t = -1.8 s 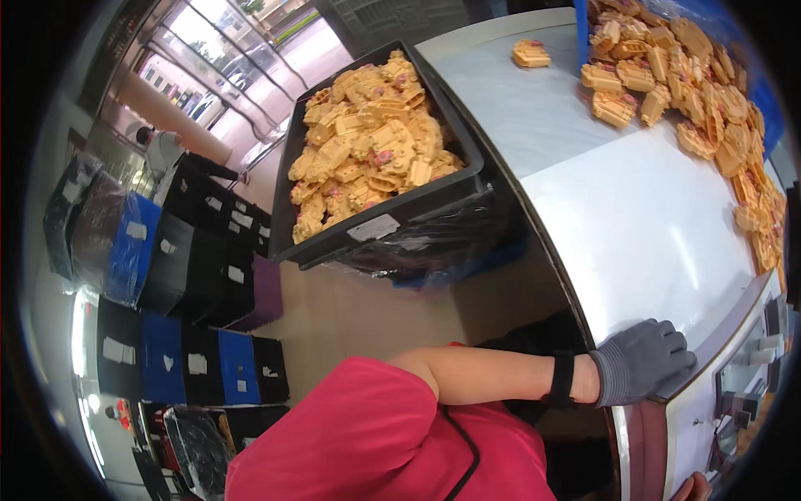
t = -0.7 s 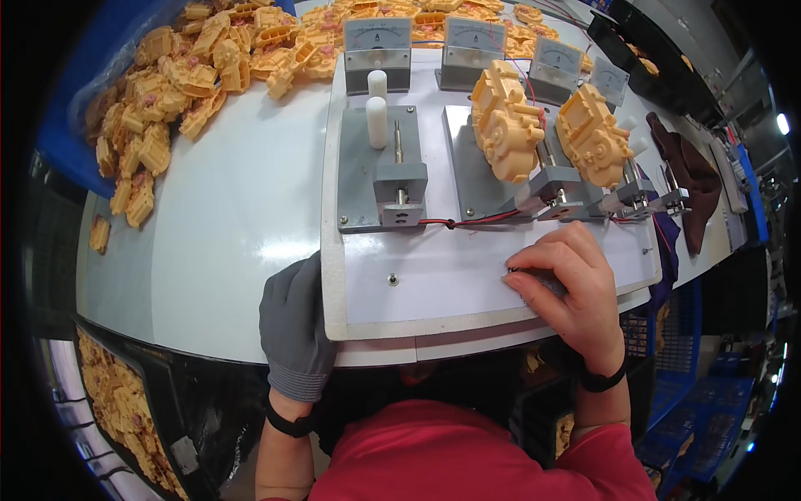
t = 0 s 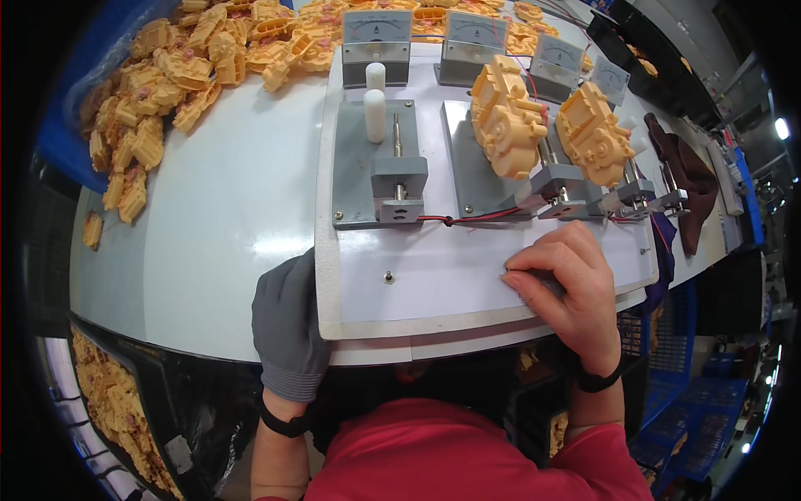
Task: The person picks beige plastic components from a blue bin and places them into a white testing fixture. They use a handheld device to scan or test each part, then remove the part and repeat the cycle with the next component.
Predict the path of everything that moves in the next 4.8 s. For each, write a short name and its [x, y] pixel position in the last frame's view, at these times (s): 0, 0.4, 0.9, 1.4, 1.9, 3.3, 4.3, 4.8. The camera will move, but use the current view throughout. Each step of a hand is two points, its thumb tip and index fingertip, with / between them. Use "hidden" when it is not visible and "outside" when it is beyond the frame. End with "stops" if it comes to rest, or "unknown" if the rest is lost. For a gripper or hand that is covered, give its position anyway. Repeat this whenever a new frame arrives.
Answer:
beige plastic gearbox: [508, 118] [508, 118] [508, 118] [508, 118] [508, 118] [508, 118] [65, 314] hidden
left hand: [321, 293]/[311, 251] [323, 295]/[311, 253] [326, 296]/[310, 254] [330, 296]/[308, 255] [321, 307]/[288, 260] [394, 161]/[456, 50] [79, 320]/[54, 290] [112, 423]/[103, 420]
right hand: [513, 275]/[522, 263] [511, 276]/[522, 266] [511, 278]/[521, 268] [509, 279]/[518, 268] [502, 274]/[517, 265] [545, 244]/[570, 206] [560, 178]/[561, 141] [556, 198]/[561, 150]

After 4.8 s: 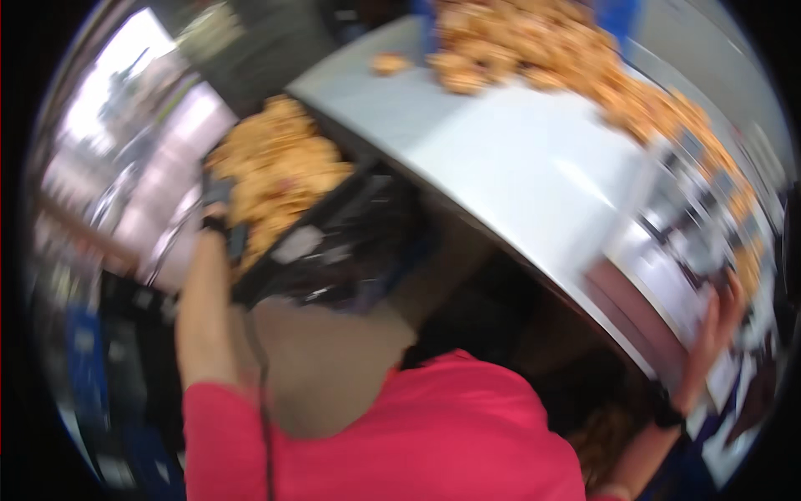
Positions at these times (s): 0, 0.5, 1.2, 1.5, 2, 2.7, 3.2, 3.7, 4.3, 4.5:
left hand: [230, 179]/[221, 170] [579, 231]/[602, 191] [589, 232]/[591, 202] [561, 220]/[562, 196] [585, 235]/[580, 208] [580, 239]/[584, 213] unknown
right hand: [716, 295]/[729, 272] [709, 357]/[716, 351] [704, 341]/[706, 343] [704, 345]/[708, 340] [704, 350]/[709, 347] [702, 354]/[707, 351] [703, 354]/[709, 351] stops

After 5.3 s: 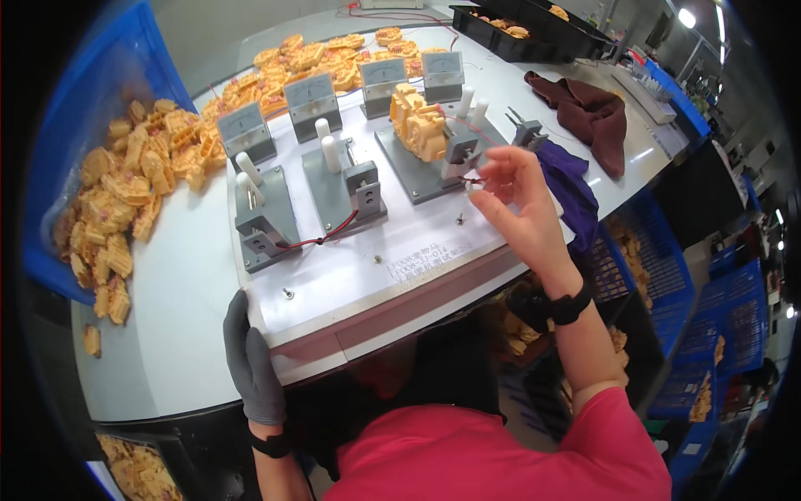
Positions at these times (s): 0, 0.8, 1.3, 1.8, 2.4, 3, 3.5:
beige plastic gearbox: [418, 123] [407, 128] [460, 70] [601, 300] hidden hidden hidden
beige plastic gearbox: hidden hidden hidden [83, 382] [113, 281] [108, 294] [137, 310]
beige plastic gearbox: [118, 304] [118, 304] [118, 304] [118, 304] [126, 294] [136, 325] [136, 325]
left hand: [245, 332]/[231, 296] [389, 154]/[414, 132] [410, 92]/[485, 63] [360, 350]/[354, 284] [119, 288]/[97, 284] [88, 299]/[96, 285] [127, 341]/[144, 300]
right hand: [471, 199]/[485, 158] [459, 209]/[459, 168] [458, 213]/[477, 150] [603, 302]/[606, 288] [606, 313]/[604, 308] [380, 343]/[350, 300] [284, 292]/[273, 228]

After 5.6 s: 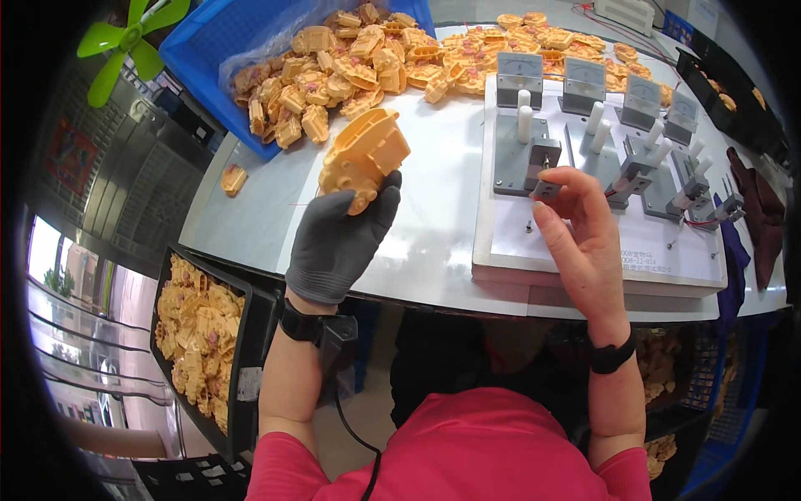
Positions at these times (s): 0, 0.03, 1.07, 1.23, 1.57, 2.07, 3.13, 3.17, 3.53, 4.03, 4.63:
beige plastic gearbox: [363, 158] [363, 157] [511, 88] [534, 107] [525, 121] stops
beige plastic gearbox: [233, 180] [233, 180] [233, 180] [233, 180] [233, 180] [242, 176] [248, 183] [248, 185] [255, 203] [262, 223] [370, 263]
left hand: [338, 185]/[366, 150] [349, 190]/[366, 149] [484, 105]/[517, 81] [502, 130]/[553, 101] [497, 158]/[536, 94] [253, 182]/[240, 160] [249, 200]/[236, 178] [250, 203]/[236, 182] [251, 219]/[240, 195] [290, 241]/[276, 218] [418, 297]/[416, 259]
right hand: [536, 213]/[545, 179] [536, 213]/[544, 179] [527, 218]/[535, 179] [532, 216]/[542, 178] [559, 207]/[582, 164] [531, 229]/[540, 205] [549, 222]/[546, 220] [549, 221]/[546, 218] [568, 208]/[565, 188] [511, 125]/[517, 110] [505, 129]/[520, 125]

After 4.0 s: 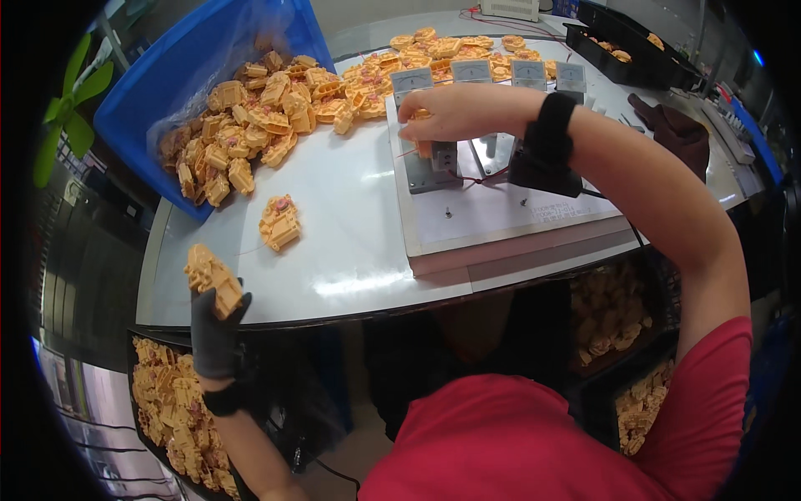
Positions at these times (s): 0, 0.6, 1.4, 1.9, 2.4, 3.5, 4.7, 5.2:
beige plastic gearbox: [213, 279] [320, 280] [345, 265] [366, 252] [393, 231] [395, 168] [497, 117] [497, 114]
left hand: [241, 292]/[224, 273] [370, 303]/[358, 270] [352, 288]/[356, 257] [398, 291]/[376, 255] [399, 251]/[393, 222] [387, 204]/[364, 143] [478, 121]/[516, 111] [390, 136]/[396, 83]
right hand: [412, 134]/[416, 121] [408, 139]/[421, 133] [486, 118]/[472, 78] [549, 177]/[554, 137] [542, 170]/[539, 134] [532, 183]/[530, 160] unknown

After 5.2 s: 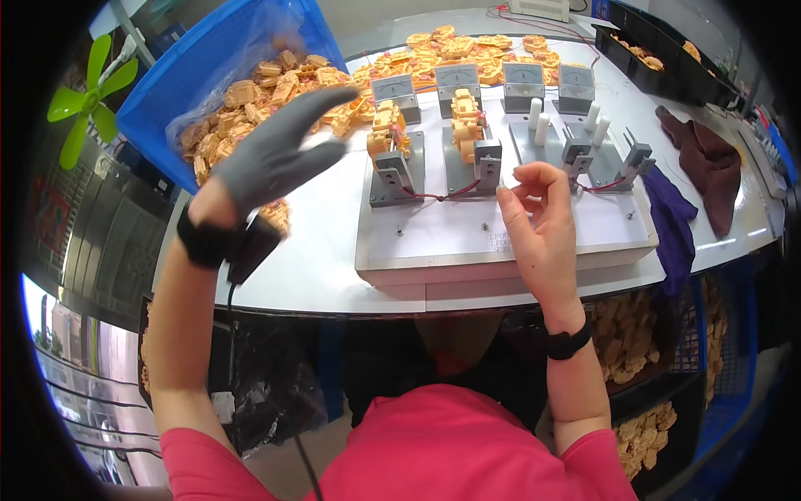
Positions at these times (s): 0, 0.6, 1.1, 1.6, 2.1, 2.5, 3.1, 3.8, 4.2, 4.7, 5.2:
beige plastic gearbox: [275, 218] [280, 228] [258, 232] [273, 228] [376, 314] [403, 312] [431, 306] [468, 267] [450, 244] [412, 176] [412, 165]
left hand: [339, 154]/[350, 97] [282, 251]/[269, 214] [249, 262]/[266, 230] [297, 270]/[275, 223] [337, 320]/[371, 266] [378, 328]/[396, 265] [404, 333]/[412, 265] [454, 351]/[421, 216] [444, 293]/[416, 200] [343, 167]/[400, 158] [348, 153]/[406, 150]
right hand: [502, 194]/[515, 171] [486, 222]/[486, 208] [535, 202]/[539, 169] [595, 181]/[608, 152] [429, 349]/[433, 263] [433, 347]/[439, 272] [454, 348]/[468, 275] [463, 318]/[457, 304] [508, 305]/[525, 274] [578, 190]/[591, 159] [575, 178]/[585, 153]

